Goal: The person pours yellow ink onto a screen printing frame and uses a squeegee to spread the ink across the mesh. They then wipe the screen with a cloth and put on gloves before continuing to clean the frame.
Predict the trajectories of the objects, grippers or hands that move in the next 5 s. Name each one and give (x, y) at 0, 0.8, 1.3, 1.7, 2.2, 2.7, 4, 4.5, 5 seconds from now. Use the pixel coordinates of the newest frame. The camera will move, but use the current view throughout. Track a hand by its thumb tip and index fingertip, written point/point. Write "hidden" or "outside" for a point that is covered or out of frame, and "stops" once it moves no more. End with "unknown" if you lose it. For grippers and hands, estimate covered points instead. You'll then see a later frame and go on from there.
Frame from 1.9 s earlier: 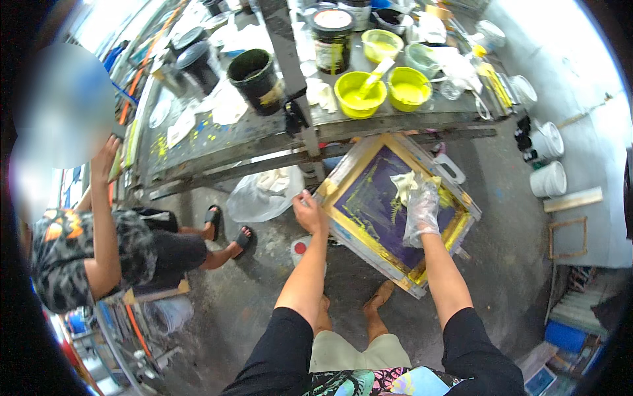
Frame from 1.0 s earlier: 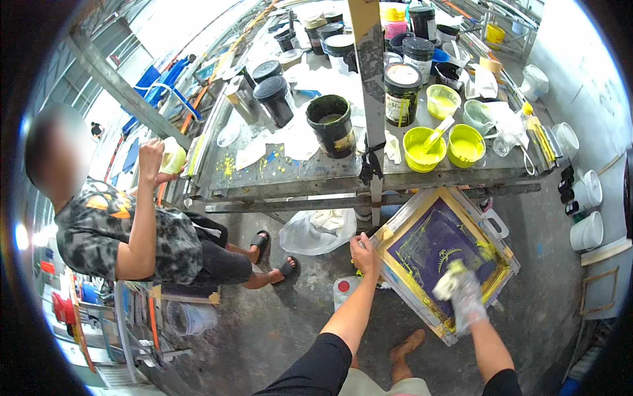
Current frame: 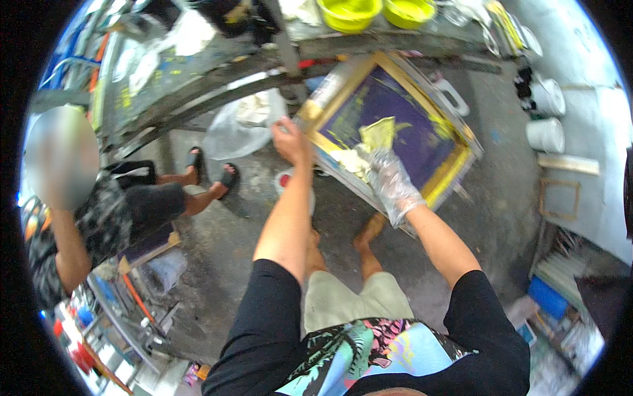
yellow ink-stained cloth: (366, 148) (414, 180) (400, 184) (368, 160) (337, 139) (403, 123) (331, 128) (323, 125) (322, 131)
right hand: (379, 161)/(370, 152) (424, 175)/(419, 161) (395, 201)/(386, 188) (379, 186)/(366, 178) (355, 133)/(348, 127) (410, 131)/(408, 125) (340, 113)/(339, 104) (338, 136)/(333, 125) (329, 144)/(323, 141)

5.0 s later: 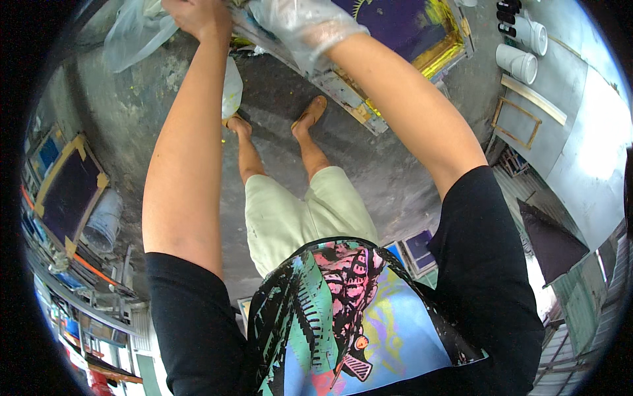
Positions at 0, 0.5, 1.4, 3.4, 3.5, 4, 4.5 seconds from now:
yellow ink-stained cloth: outside outside (424, 10) outside outside outside outside
right hand: (261, 3)/(250, 1) (277, 12)/(264, 4) (422, 5)/(421, 2) outside outside outside (428, 2)/(429, 1)

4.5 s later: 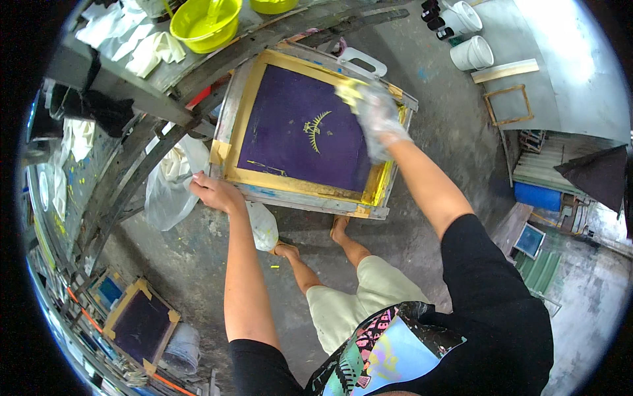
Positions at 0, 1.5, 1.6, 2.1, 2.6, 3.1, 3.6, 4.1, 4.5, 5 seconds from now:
yellow ink-stained cloth: (350, 93) (269, 161) (247, 134) (247, 133) (269, 160) (284, 128) (317, 90) (333, 91) (363, 100) (379, 139)
left hand: (195, 174)/(200, 173) (198, 169)/(204, 168) (198, 168)/(204, 167) (198, 169)/(205, 167) (195, 173)/(202, 168) (192, 175)/(198, 170) (188, 176)/(193, 171) (192, 175)/(197, 173) (221, 216)/(216, 215) (350, 235)/(342, 212)
right hand: (355, 99)/(356, 95) (278, 166)/(272, 164) (260, 131)/(258, 127) (253, 139)/(252, 134) (287, 180)/(281, 170) (288, 148)/(280, 140) (341, 93)/(337, 92) (356, 96)/(347, 89) (379, 106)/(369, 100) (396, 142)/(387, 143)

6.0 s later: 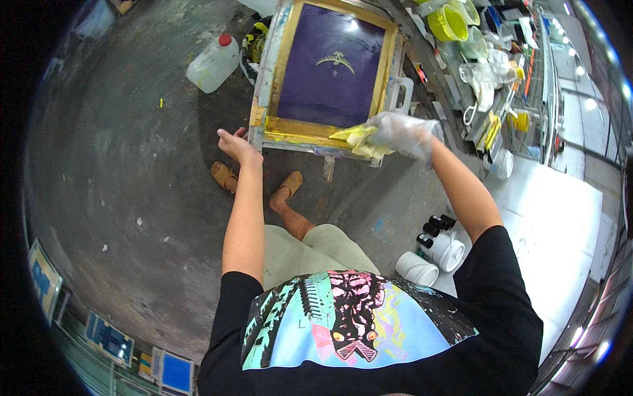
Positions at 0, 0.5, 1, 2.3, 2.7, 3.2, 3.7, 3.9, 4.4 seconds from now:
yellow ink-stained cloth: (361, 141) (344, 139) (265, 127) (267, 124) (351, 138) (356, 141) (371, 74) (357, 120) (364, 69)
right hand: (370, 138)/(367, 133) (364, 139)/(356, 118) (276, 138)/(274, 132) (275, 133)/(274, 129) (361, 147)/(363, 144) (369, 146)/(369, 143) (386, 78)/(385, 76) (374, 132)/(375, 127) (376, 72)/(374, 61)

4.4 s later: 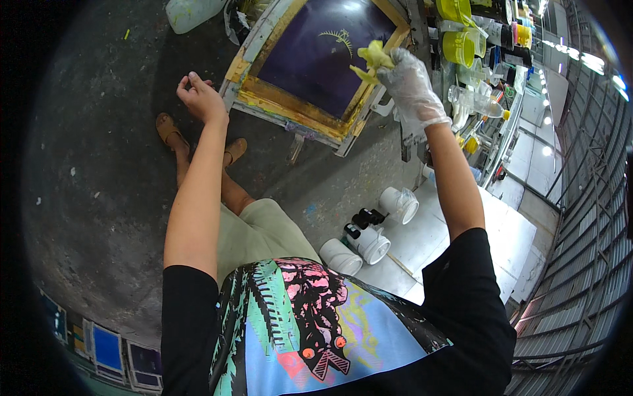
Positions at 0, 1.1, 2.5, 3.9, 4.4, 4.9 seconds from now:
yellow ink-stained cloth: (373, 61) (378, 66) (252, 79) (241, 89) (271, 98) outside
right hand: (384, 69)/(386, 59) (377, 79)/(376, 79) (247, 100)/(249, 90) (246, 101)/(244, 88) (272, 101)/(273, 90) outside

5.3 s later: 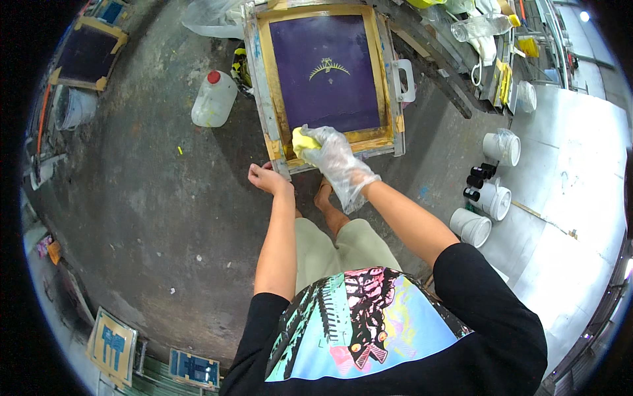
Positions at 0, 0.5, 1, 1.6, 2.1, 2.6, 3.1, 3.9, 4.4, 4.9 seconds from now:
yellow ink-stained cloth: (304, 142) (266, 19) (278, 103) (341, 132) (377, 102) (285, 156) (448, 162) (495, 241) (520, 220) (543, 168)
left hand: (251, 166)/(253, 165) (256, 161)/(260, 160) (258, 166)/(261, 165) (255, 165)/(258, 166) (255, 164)/(257, 163) (251, 163)/(256, 163) (213, 214)/(212, 212) unknown
right hand: (301, 151)/(301, 140) (273, 23)/(271, 20) (286, 107)/(281, 99) (354, 135)/(350, 135) (382, 104)/(377, 97) (293, 157)/(291, 152) (471, 165)/(452, 148) (494, 244)/(497, 238) (518, 218)/(522, 218) (547, 175)/(545, 166)

